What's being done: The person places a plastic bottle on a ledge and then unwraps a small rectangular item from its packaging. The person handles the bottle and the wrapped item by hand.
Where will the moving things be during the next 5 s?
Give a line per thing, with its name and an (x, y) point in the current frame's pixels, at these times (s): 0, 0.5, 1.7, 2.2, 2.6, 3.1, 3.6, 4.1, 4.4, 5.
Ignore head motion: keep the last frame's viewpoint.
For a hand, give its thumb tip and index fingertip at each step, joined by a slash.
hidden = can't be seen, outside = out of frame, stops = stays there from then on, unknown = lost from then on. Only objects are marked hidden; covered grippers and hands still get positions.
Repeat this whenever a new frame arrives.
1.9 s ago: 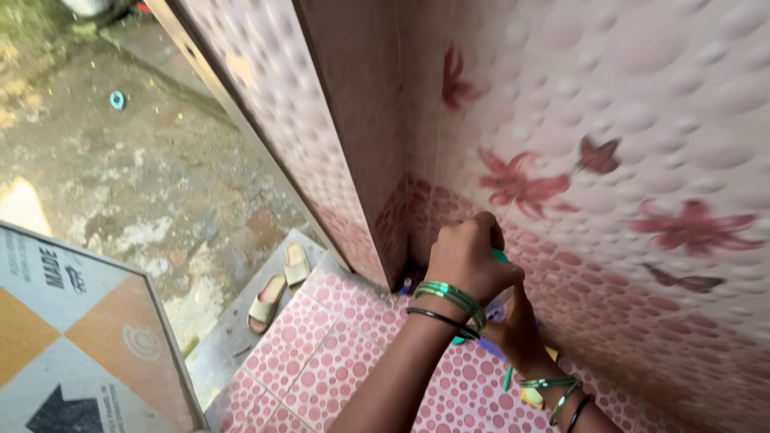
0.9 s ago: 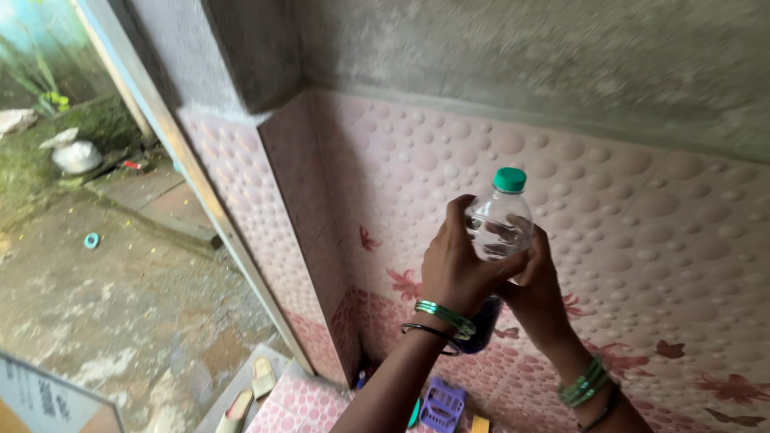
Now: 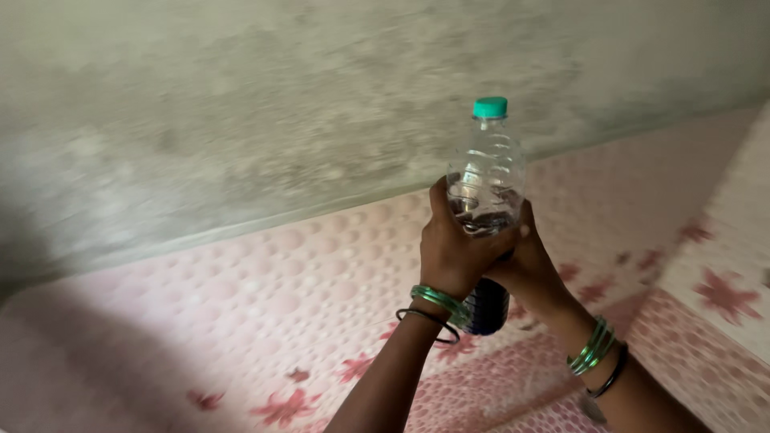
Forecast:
clear plastic bottle with green cap: (486, 219) outside outside outside outside outside outside outside outside outside
left hand: (521, 229)/(454, 177) outside/(705, 84) outside outside outside outside outside outside outside outside
right hand: (467, 263)/(498, 189) (654, 234)/(750, 141) outside outside outside outside outside outside outside outside

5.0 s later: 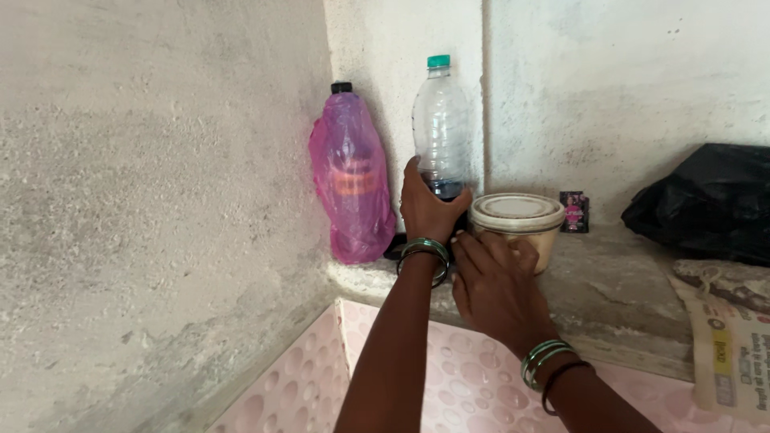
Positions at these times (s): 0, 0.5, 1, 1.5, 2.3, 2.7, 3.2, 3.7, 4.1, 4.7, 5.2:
clear plastic bottle with green cap: (442, 156) (431, 133) stops
left hand: (469, 188)/(415, 155) (455, 233)/(419, 191) (450, 243)/(436, 208) (449, 241)/(434, 215) (383, 293)/(378, 257) (357, 246)/(329, 214) (594, 285)/(538, 228) outside/(726, 219) outside/(713, 260) (768, 297)/(685, 254) (606, 290)/(580, 279)
right hand: (456, 276)/(459, 244) (462, 272)/(464, 236) (459, 271)/(462, 237) (465, 268)/(467, 230) (396, 243)/(381, 231) (384, 306)/(379, 289) (578, 260)/(561, 248) outside (763, 261)/outside outside (614, 336)/(616, 278)

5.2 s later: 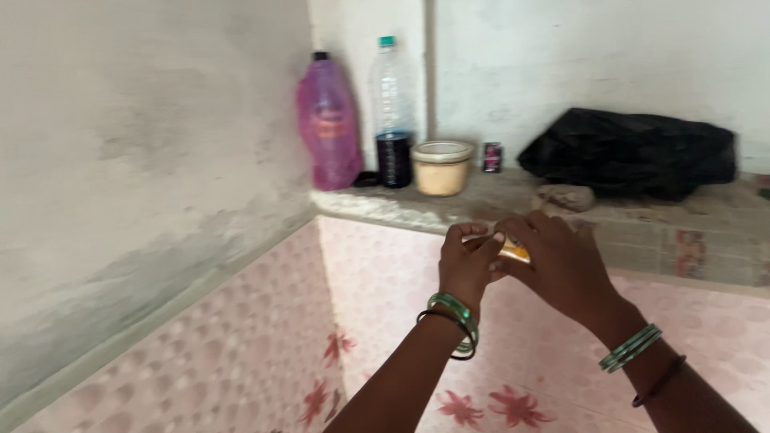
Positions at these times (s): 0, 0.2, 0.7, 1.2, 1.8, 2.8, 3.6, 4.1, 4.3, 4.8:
soap bar in yellow wrapper: (515, 250) (443, 270) (203, 347) outside outside hidden hidden hidden hidden hidden
left hand: (499, 236)/(487, 233) (438, 256)/(438, 262) (252, 308)/(256, 306) (46, 425)/(57, 409) outside outside unknown
right hand: (502, 263)/(503, 226) (441, 287)/(441, 245) (252, 352)/(253, 280) outside/(22, 400) outside outside unknown

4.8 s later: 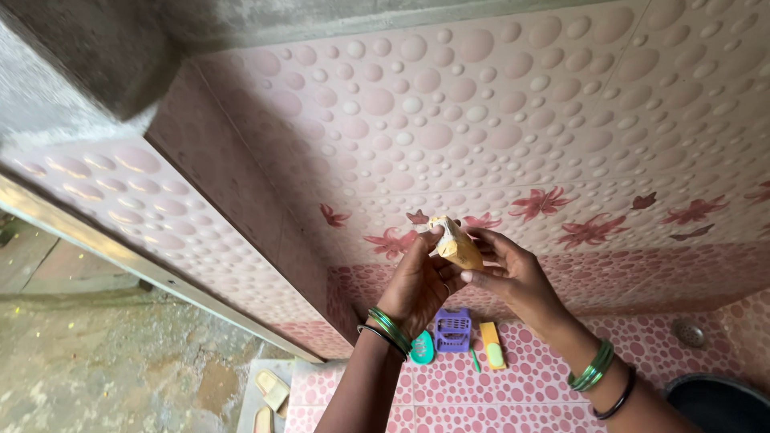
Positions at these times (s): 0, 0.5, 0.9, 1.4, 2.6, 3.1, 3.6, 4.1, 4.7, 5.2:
soap bar in yellow wrapper: (457, 244) (483, 285) (481, 302) (464, 312) (449, 361) (456, 396) (464, 406) (475, 412) (473, 403) (467, 407)
left hand: (434, 229)/(462, 234) (464, 272)/(488, 275) (464, 289)/(492, 296) (447, 302)/(467, 306) (431, 356)/(451, 355) (431, 394)/(438, 379) (442, 396)/(442, 387) (465, 401)/(464, 386) (461, 395)/(467, 383) (457, 392)/(454, 382)
right hand: (466, 279)/(467, 235) (494, 315)/(488, 271) (489, 334)/(485, 288) (470, 339)/(469, 302) (455, 380)/(457, 351) (466, 417)/(468, 383) (475, 431)/(477, 394) (487, 430)/(485, 399) (486, 412)/(481, 389) (480, 424)/(475, 403)

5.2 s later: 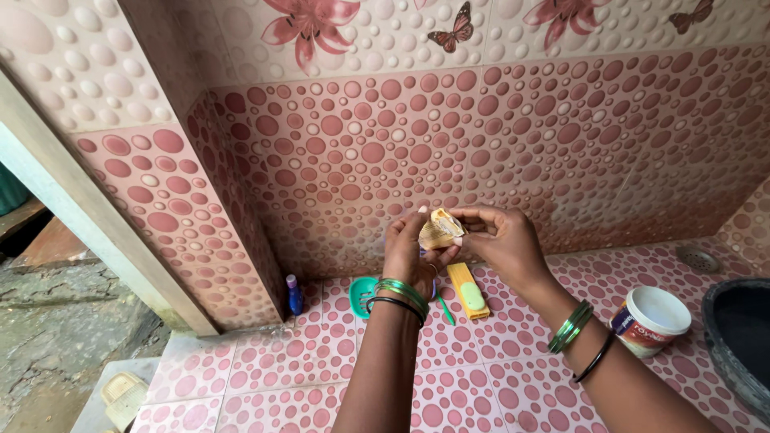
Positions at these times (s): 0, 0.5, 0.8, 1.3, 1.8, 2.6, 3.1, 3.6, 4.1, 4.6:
soap bar in yellow wrapper: (440, 230) (441, 228) (454, 218) (470, 228) (442, 219) (430, 230) stops
left hand: (423, 210)/(417, 216) (427, 212)/(415, 220) (421, 224)/(424, 209) (475, 229)/(464, 208) (438, 209)/(432, 204) (417, 203)/(403, 216) (421, 205)/(397, 218) (429, 203)/(403, 215) stops
right hand: (462, 238)/(450, 213) (461, 219)/(458, 214) (490, 210)/(490, 199) (477, 221)/(460, 220) (471, 211)/(460, 206) (449, 235)/(446, 218) (453, 228)/(456, 221) (458, 231)/(461, 228) (453, 230)/(458, 222) (457, 225)/(454, 223)

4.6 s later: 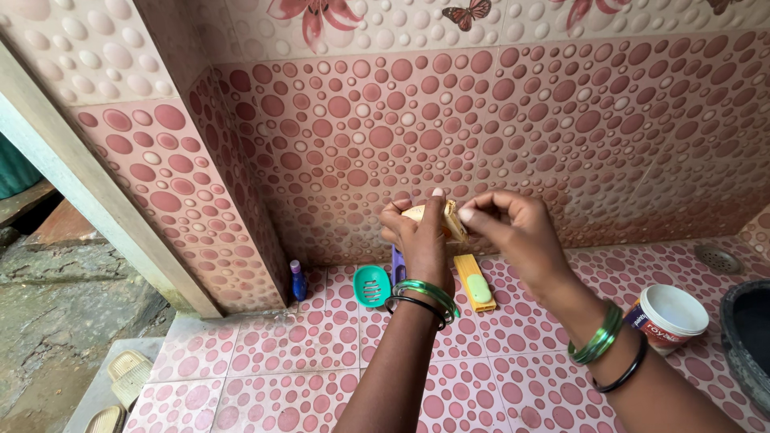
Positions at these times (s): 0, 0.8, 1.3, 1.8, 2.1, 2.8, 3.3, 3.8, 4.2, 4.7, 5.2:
left hand: (438, 192)/(409, 200) (434, 189)/(405, 199) (446, 185)/(413, 192) (455, 189)/(421, 195) (462, 192)/(425, 196) (460, 191)/(422, 194) (449, 191)/(419, 196) stops
right hand: (466, 215)/(462, 214) (460, 225)/(456, 218) (467, 224)/(469, 222) (461, 226)/(470, 216) (473, 218)/(470, 219) (478, 207)/(473, 210) (468, 210)/(464, 212) (470, 219)/(466, 223) (465, 212)/(465, 216) (482, 204)/(470, 212) (463, 221)/(460, 223)

